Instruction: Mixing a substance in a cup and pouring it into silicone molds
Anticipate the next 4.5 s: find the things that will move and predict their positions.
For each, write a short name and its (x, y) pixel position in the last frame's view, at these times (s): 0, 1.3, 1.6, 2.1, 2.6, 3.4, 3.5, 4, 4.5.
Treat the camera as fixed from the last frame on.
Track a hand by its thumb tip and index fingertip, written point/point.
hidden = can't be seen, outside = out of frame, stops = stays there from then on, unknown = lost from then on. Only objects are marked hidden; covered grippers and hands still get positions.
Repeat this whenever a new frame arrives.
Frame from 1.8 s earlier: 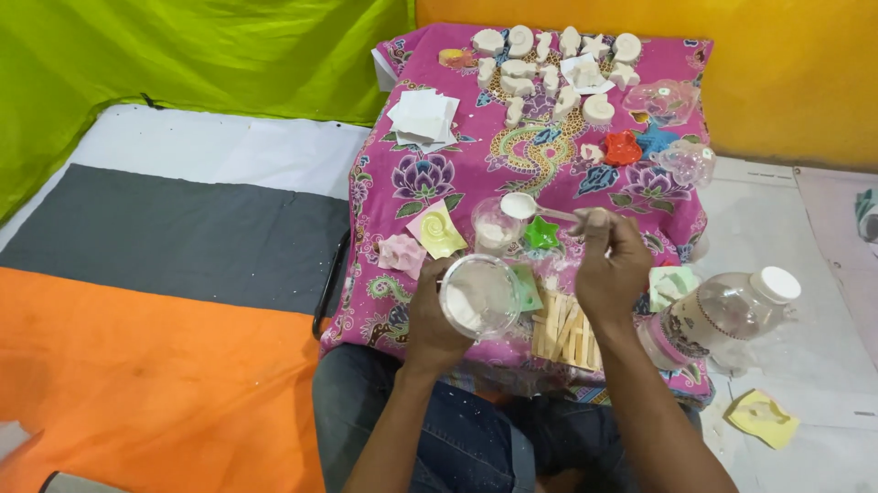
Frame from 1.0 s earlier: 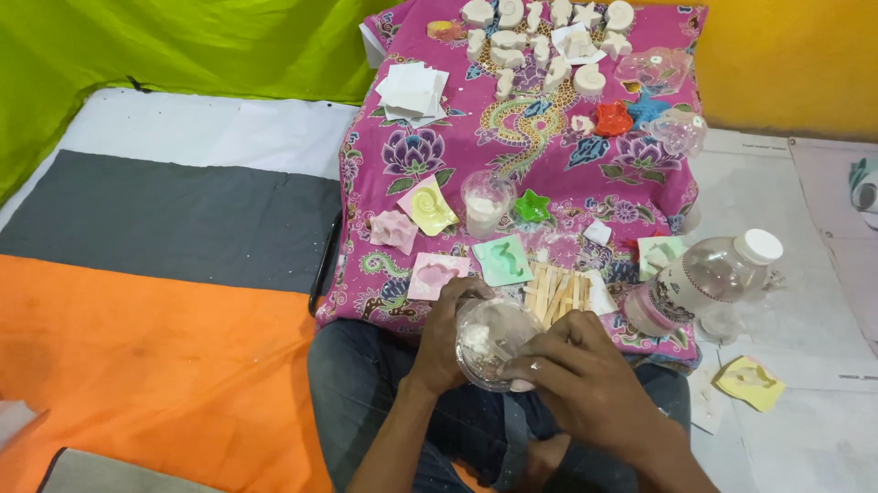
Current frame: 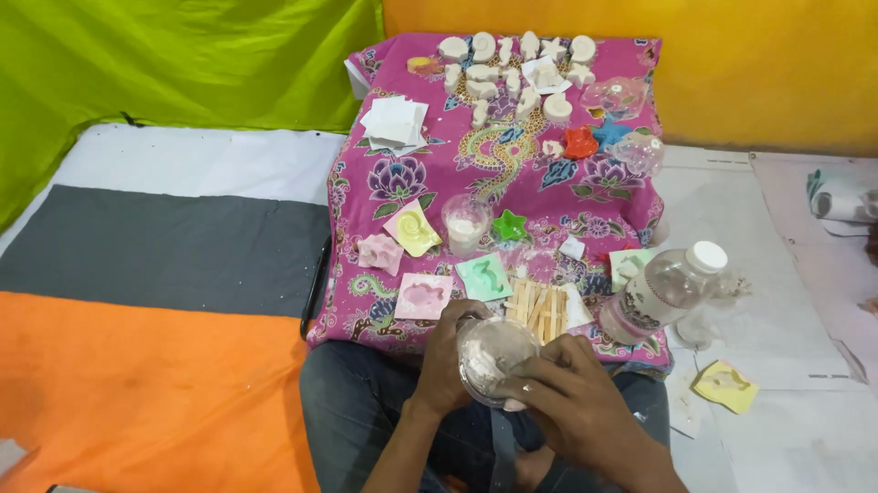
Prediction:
clear plastic mixing cup: (497, 360) (509, 323) (525, 315) (513, 310) (456, 259) (427, 256) (428, 256) (440, 245) (452, 256)
small clear plastic spoon: (497, 368) (528, 305) (531, 308) (519, 289) (499, 198) (478, 208) (478, 209) (486, 199) (471, 232)
left hand: (502, 349)/(481, 312) (516, 288)/(497, 272) (538, 318)/(513, 278) (524, 320)/(494, 278) (472, 284)/(441, 259) (444, 274)/(411, 254) (444, 274)/(411, 253) (464, 263)/(425, 237) (480, 272)/(442, 240)
right hand: (516, 389)/(501, 383) (562, 319)/(561, 312) (568, 320)/(556, 320) (563, 302)/(554, 301) (553, 186)/(537, 197) (505, 192)/(500, 198) (510, 192)/(503, 199) (535, 186)/(521, 193) (526, 218)/(512, 229)

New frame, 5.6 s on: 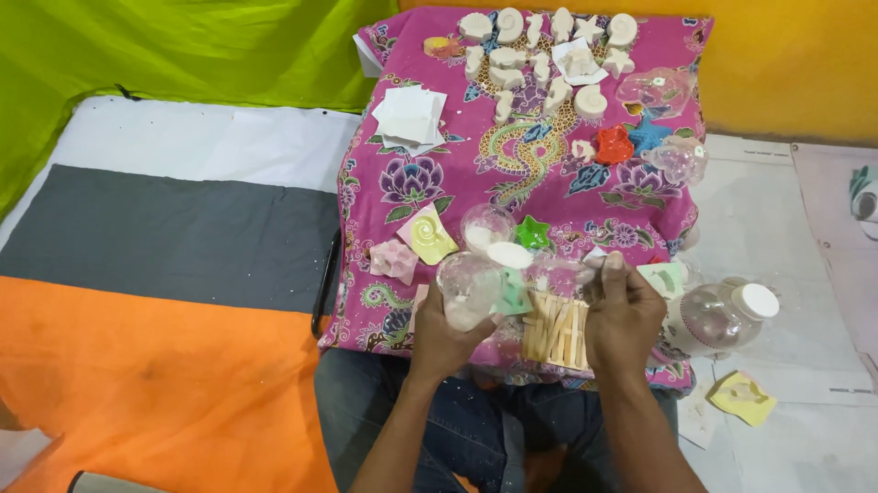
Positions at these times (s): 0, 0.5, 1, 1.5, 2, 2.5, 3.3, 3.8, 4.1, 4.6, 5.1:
clear plastic mixing cup: (469, 288) (478, 298) (528, 368) (510, 335) (490, 341) (509, 316) (519, 309) stops
small clear plastic spoon: (530, 259) (494, 237) hidden hidden hidden hidden hidden hidden hidden hidden hidden
clear plastic water bottle: (708, 319) (708, 319) (708, 319) (708, 319) (698, 323) (686, 341) (649, 381) (579, 349) (575, 338) (583, 335) (587, 340)
white bottle cap: (757, 301) (757, 301) (757, 301) (757, 301) (754, 300) (745, 325) (673, 357) (563, 315) (552, 306) (546, 298) (530, 288)
left hand: (498, 318)/(461, 285) (506, 339)/(478, 304) (539, 346)/(522, 308) (529, 349)/(500, 298) (496, 352)/(482, 312) (517, 348)/(491, 300) (548, 349)/(530, 273) (558, 336)/(588, 307) (548, 310)/(564, 286) (565, 319)/(554, 264) (540, 301)/(526, 284)
right hand: (613, 259)/(592, 262) (533, 246)/(546, 220) (732, 374)/(755, 367) (682, 348)/(804, 329) (650, 333)/(720, 312) (637, 346)/(685, 321) (610, 410)/(655, 345) (567, 384)/(578, 303) (562, 381)/(574, 299) (580, 385)/(583, 293) (586, 389)/(587, 300)

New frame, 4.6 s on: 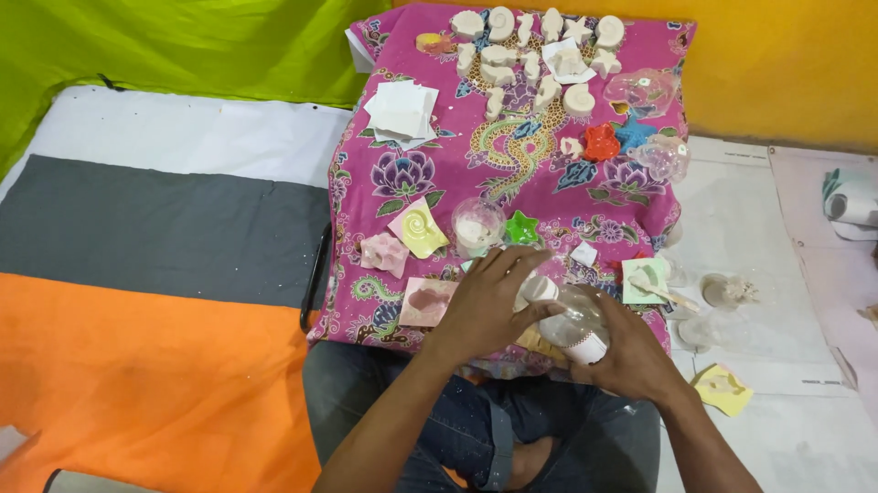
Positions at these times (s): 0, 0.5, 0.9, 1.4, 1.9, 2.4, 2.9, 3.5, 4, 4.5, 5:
clear plastic water bottle: (573, 326) (578, 330) (581, 330) (583, 329) (584, 330) (585, 329) (582, 325) (575, 320) (585, 331) (594, 343) (596, 372)
white bottle cap: (539, 288) (523, 279) (493, 283) (484, 292) (481, 292) (482, 289) (481, 290) (520, 280) (557, 299) (571, 311) (577, 342)
left hand: (558, 307)/(547, 254) (533, 291)/(519, 275) (502, 292)/(490, 278) (490, 302)/(482, 291) (486, 301)/(483, 289) (485, 299)/(483, 287) (484, 299)/(483, 286) (525, 292)/(520, 269) (560, 319)/(566, 280) (580, 334)/(575, 294) (583, 357)/(581, 324)
right hand: (571, 374)/(574, 285) (577, 378)/(578, 292) (586, 383)/(583, 293) (591, 384)/(585, 295) (604, 386)/(583, 293) (606, 383)/(584, 293) (598, 380)/(580, 293) (564, 363)/(572, 276) (573, 373)/(588, 289) (581, 386)/(596, 301) (584, 413)/(589, 327)

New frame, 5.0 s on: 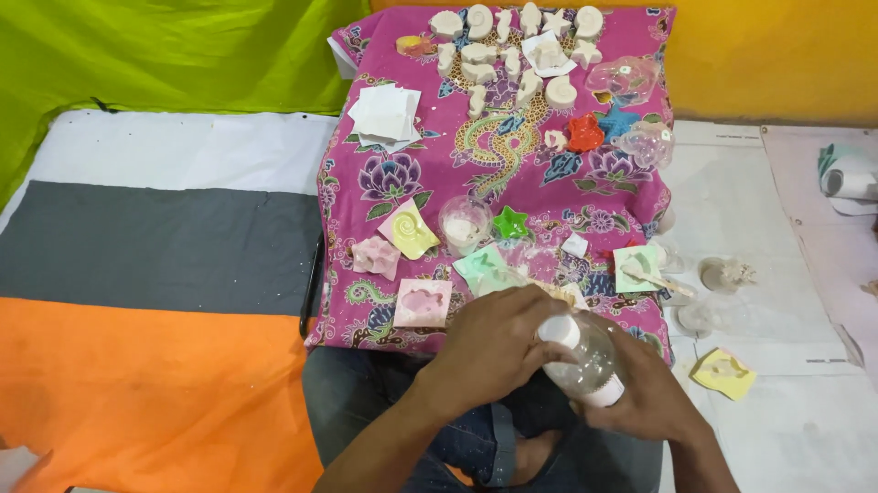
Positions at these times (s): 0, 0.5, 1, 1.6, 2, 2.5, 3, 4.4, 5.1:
clear plastic mixing cup: (502, 282) (502, 282) (502, 282) (507, 295) (507, 300) (506, 306) (522, 315) (526, 332) (519, 330)
clear plastic water bottle: (584, 360) (610, 416) (649, 282) (640, 282) stops
white bottle cap: (558, 331) (594, 379) (676, 255) (677, 253) (690, 259) stops
plaster-coated wooden stick: (658, 281) (658, 281) hidden hidden hidden (720, 288) (753, 272) (540, 326) (521, 337)
left hand: (566, 346)/(563, 314) (576, 383)/(613, 365) (498, 338)/(465, 263) (518, 323)/(492, 275) (519, 329)/(491, 276) (519, 337)/(490, 283) (537, 344)/(507, 288) stops
right hand: (576, 402)/(576, 316) (623, 459)/(577, 373) (618, 310)/(664, 265) (605, 312)/(648, 273) (728, 294)/(727, 285) (718, 283)/(722, 287) (806, 300)/(796, 307) (560, 343)/(565, 340) (555, 370)/(550, 365)

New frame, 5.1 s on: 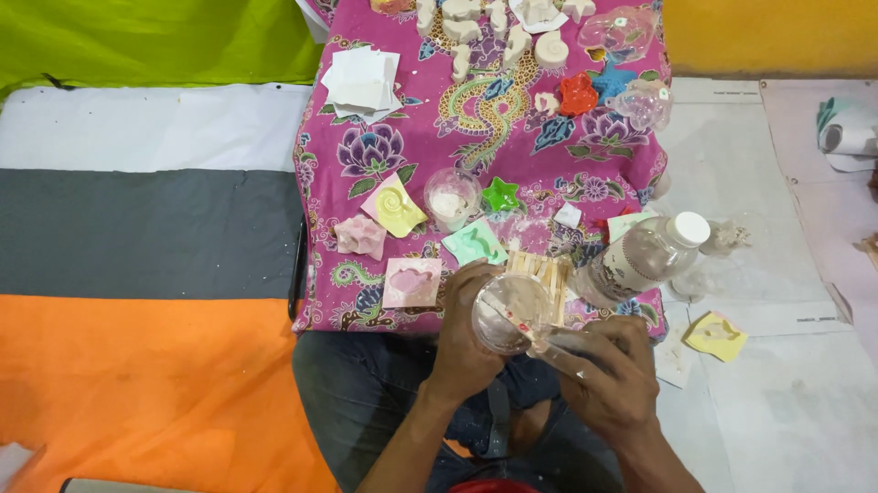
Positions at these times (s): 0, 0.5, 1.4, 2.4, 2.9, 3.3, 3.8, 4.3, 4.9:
clear plastic mixing cup: (510, 314) (490, 301) (471, 311) (480, 284) (481, 291) stops
plaster-coated wooden stick: (513, 319) (829, 275) hidden hidden hidden hidden hidden hidden hidden
clean wooden craft stick: hidden hidden hidden (536, 280) (530, 270) (494, 289) (482, 291) hidden hidden
left hand: (529, 331)/(496, 276) (509, 321)/(469, 267) (496, 328)/(456, 282) (500, 303)/(466, 263) (502, 306)/(468, 269) (503, 306)/(469, 272) (506, 312)/(472, 271) stops
right hand: (550, 353)/(544, 348) (868, 361)/outside (669, 266)/(674, 266) (521, 304)/(542, 310) (539, 302)/(548, 299) (511, 296)/(517, 293) (487, 288)/(494, 294) (494, 292)/(503, 299) (490, 301)/(499, 301)

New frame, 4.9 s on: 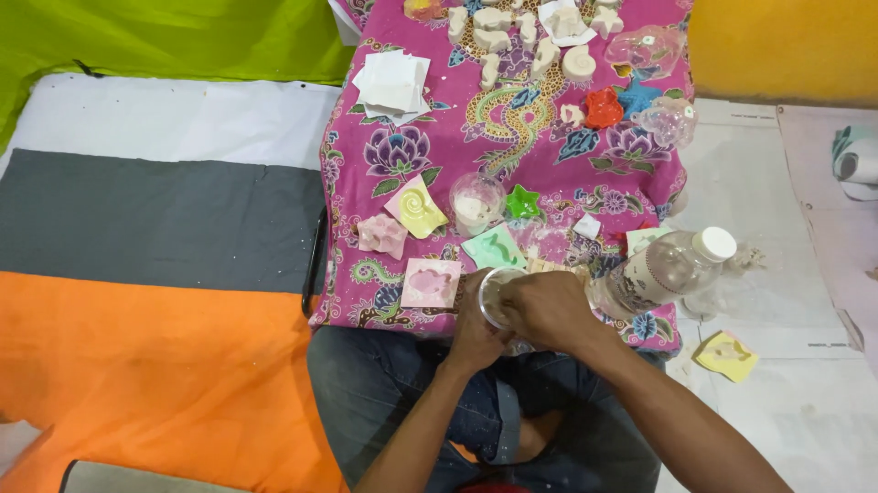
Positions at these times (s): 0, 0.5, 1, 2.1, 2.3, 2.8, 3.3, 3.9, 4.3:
right hand: (508, 306)/(516, 307) (509, 292)/(516, 299) (508, 294)/(517, 304) (517, 287)/(519, 300) (505, 289)/(513, 303) (512, 285)/(519, 303) (507, 287)/(513, 299) stops

